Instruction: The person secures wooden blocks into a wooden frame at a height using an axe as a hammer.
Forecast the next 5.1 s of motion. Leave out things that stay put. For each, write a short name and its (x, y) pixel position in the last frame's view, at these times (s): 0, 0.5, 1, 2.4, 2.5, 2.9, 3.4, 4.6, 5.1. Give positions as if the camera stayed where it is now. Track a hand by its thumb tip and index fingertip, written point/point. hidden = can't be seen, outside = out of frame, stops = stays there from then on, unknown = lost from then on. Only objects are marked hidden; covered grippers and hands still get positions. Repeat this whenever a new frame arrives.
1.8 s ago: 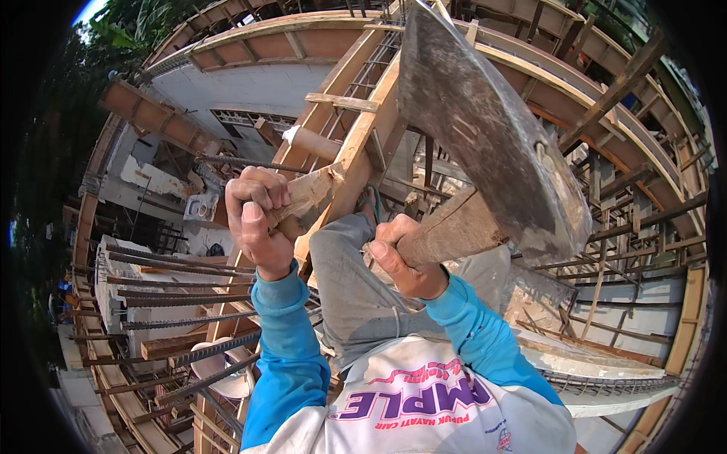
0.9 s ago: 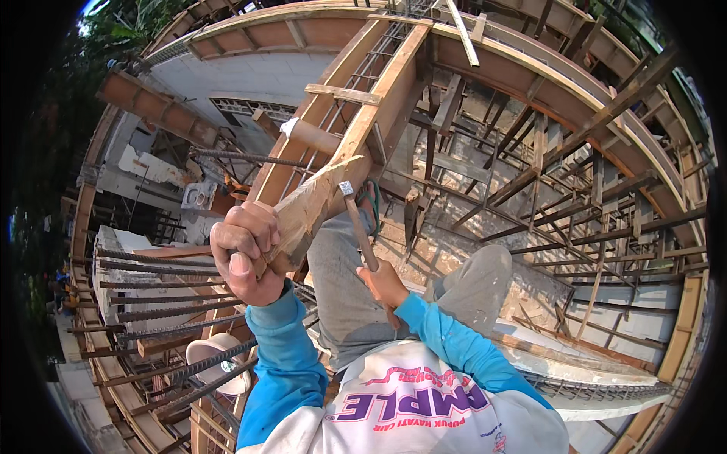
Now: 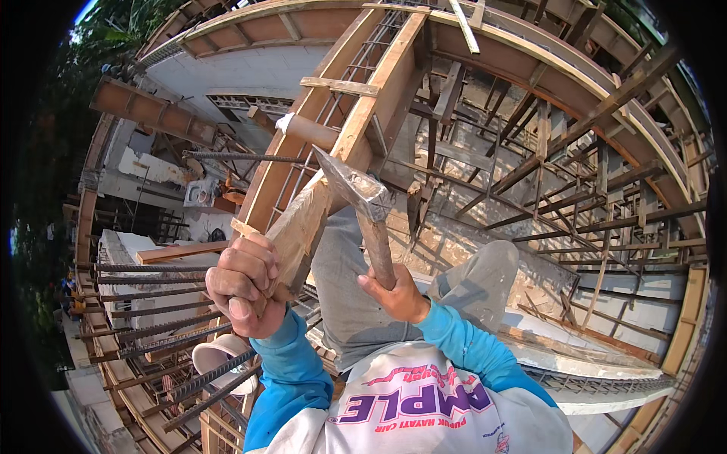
axe with wooden handle: (373, 227) (376, 216) (370, 224) (371, 221) (373, 223) (401, 189) (421, 193) (477, 234) (451, 213)
short wooden plank: (298, 227) (307, 223) (306, 227) (314, 234) (332, 231) (319, 227) (305, 201) (305, 203) (298, 208)
left hand: (245, 306)/(252, 293) (256, 282)/(263, 273) (250, 266)/(257, 262) (281, 279)/(288, 275) (311, 243)/(313, 249) (261, 339)/(269, 320) (262, 270)/(266, 267) (272, 282)/(275, 274) (262, 283)/(266, 276)
right hand: (365, 280)/(372, 284) (369, 270)/(377, 275) (365, 263)/(378, 271) (375, 254)/(382, 248) (379, 259)/(385, 251) (394, 234)/(400, 224) (387, 239)/(395, 234) (377, 231)/(384, 229) (367, 221)/(372, 211)

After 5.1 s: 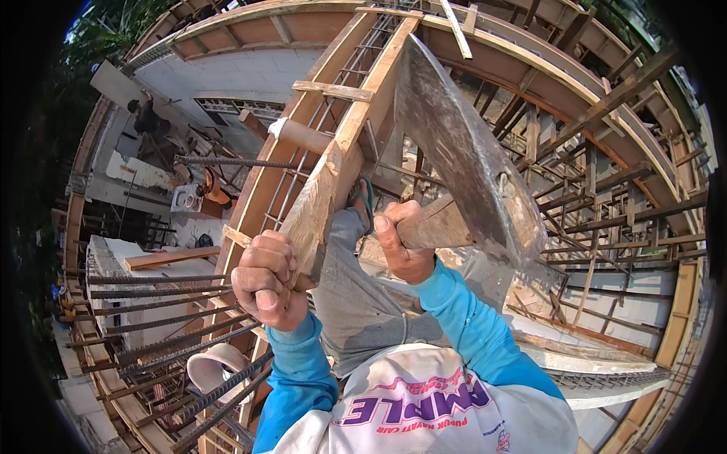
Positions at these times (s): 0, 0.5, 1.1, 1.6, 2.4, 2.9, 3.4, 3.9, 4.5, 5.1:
axe with wooden handle: (454, 219) (375, 196) (411, 242) (378, 217) (411, 223) (418, 195) (441, 163) (370, 215) (387, 238) (357, 241)
short wooden plank: (310, 216) (324, 209) (325, 222) (335, 214) (344, 230) (395, 238) (374, 163) (231, 233) (300, 267) (326, 242)
left hand: (275, 295)/(276, 286) (285, 296)/(286, 284) (289, 304)/(293, 292) (285, 277)/(288, 275) (356, 330)/(347, 315) (423, 379)/(423, 364) (286, 200)/(291, 159) (239, 253)/(211, 162) (306, 302)/(243, 265) (325, 241)/(291, 218)
right hand: (371, 227)/(375, 217) (375, 233)/(382, 232) (403, 268)/(406, 273) (385, 248)/(389, 251) (398, 244)/(403, 254) (403, 213)/(388, 220) (397, 249)/(404, 223) (375, 235)/(389, 219) (391, 274)/(394, 265) (367, 272)/(373, 267)

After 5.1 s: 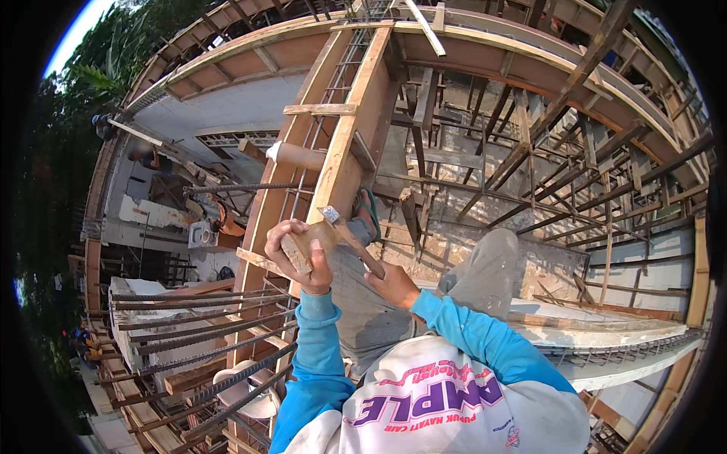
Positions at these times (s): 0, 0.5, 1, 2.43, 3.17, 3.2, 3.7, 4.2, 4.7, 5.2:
axe with wooden handle: (356, 244) (370, 197) (349, 203) (365, 218) (364, 198) (368, 186) (340, 188) (342, 196) (341, 192) (341, 201)
short wooden plank: (314, 241) (287, 216) (261, 216) (237, 186) (246, 180) (247, 181) (256, 182) (257, 186) (256, 184) (254, 193)
left hand: (313, 240)/(281, 223) (288, 263)/(231, 247) (263, 237)/(221, 225) (221, 195)/(187, 176) (240, 190)/(203, 173) (241, 192)/(203, 174) (243, 189)/(205, 171) (249, 193)/(212, 174) stops
right hand: (369, 272)/(375, 267) (381, 232)/(388, 218) (354, 238)/(362, 231) (368, 246)/(376, 250) (363, 246)/(371, 250) (359, 236)/(367, 241) (348, 229)/(354, 226) (348, 231)/(353, 232) stops

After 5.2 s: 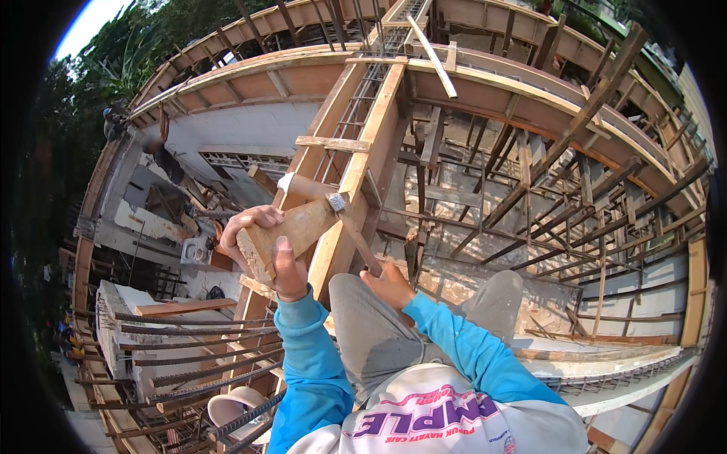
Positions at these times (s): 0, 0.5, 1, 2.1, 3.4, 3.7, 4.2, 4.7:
axe with wooden handle: (357, 238) (366, 232) (366, 223) (360, 193) (383, 223) (418, 271) (358, 245) (385, 266)
short wooden plank: (291, 233) (300, 224) (303, 223) (292, 207) (283, 215) (281, 224) (326, 238) (321, 233)
left hand: (286, 231)/(248, 208) (289, 228)/(253, 203) (294, 229)/(257, 204) (273, 209)/(239, 183) (266, 218)/(233, 192) (266, 239)/(228, 214) (345, 266)/(307, 245) (351, 284)/(311, 265)
right hand: (365, 267)/(372, 270) (370, 265)/(375, 268) (373, 257)/(381, 266) (365, 246)/(377, 252) (354, 240)/(357, 233) (408, 290)/(411, 294) (363, 269)/(369, 270) (374, 288)/(381, 292)

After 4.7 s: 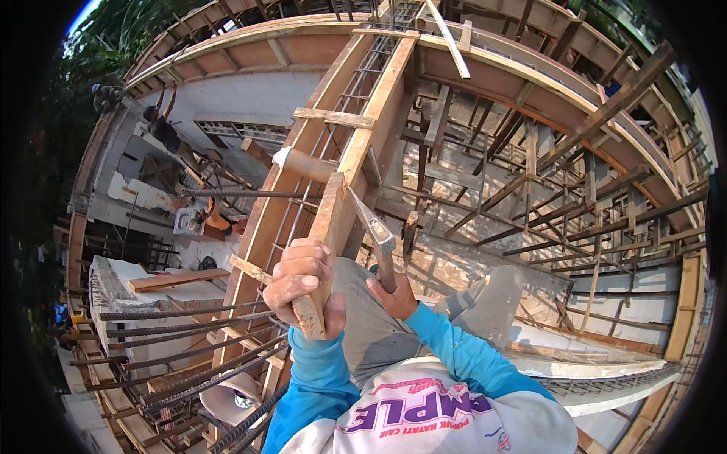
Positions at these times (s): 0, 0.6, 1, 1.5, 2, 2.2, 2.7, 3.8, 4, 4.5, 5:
axe with wooden handle: (384, 255) (379, 242) (409, 219) (366, 237) (451, 228) (449, 234) (452, 228) (473, 223) (421, 253) (480, 256) (450, 247)
short wooden plank: (321, 238) (313, 246) (257, 253) (271, 250) (370, 272) (378, 270) (407, 264) (379, 242) (390, 239) (385, 219) (401, 251)
left hand: (356, 299)/(309, 278) (364, 325)/(326, 308) (267, 292)/(218, 281) (278, 288)/(227, 281) (420, 337)/(409, 306) (435, 330)/(418, 296) (467, 324)/(461, 297) (395, 258)/(369, 231) (389, 249)/(359, 221) (363, 218)/(337, 187) (382, 254)/(363, 229)
right hand: (371, 279)/(379, 282) (371, 275)/(377, 280) (391, 262)/(393, 269) (374, 268)/(381, 267) (435, 270)/(440, 280) (443, 278)/(446, 288) (442, 278)/(444, 288) (445, 256)/(446, 265) (426, 275)/(429, 283) (433, 269)/(432, 273) (445, 280)/(447, 279)

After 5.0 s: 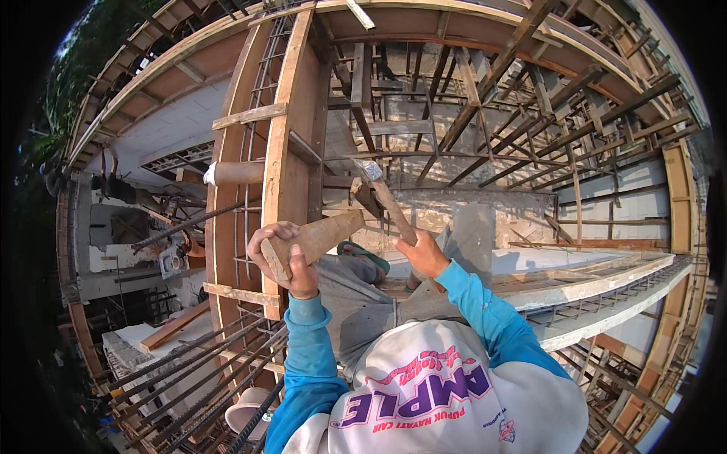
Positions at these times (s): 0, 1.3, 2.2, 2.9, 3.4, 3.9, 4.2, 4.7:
axe with wooden handle: (391, 207) (363, 250) (329, 217) (336, 218) (284, 235) (281, 228) (294, 233) (300, 222)
short wooden plank: (316, 238) (169, 254) (171, 260) (170, 264) (172, 268) (172, 268) (179, 270) (180, 278)
left hand: (298, 249)/(269, 231) (126, 331)/(109, 248) (126, 310)/(108, 259) (134, 311)/(112, 254) (150, 307)/(128, 256) (149, 307)/(129, 258) (160, 315)/(137, 265) (170, 338)/(145, 275)
right hand: (396, 243)/(401, 240) (383, 274)/(392, 264) (330, 261)/(336, 243) (296, 281)/(300, 264) (284, 280)/(293, 265) (293, 275)/(300, 256) (307, 267)/(311, 253) (292, 265)/(296, 251)

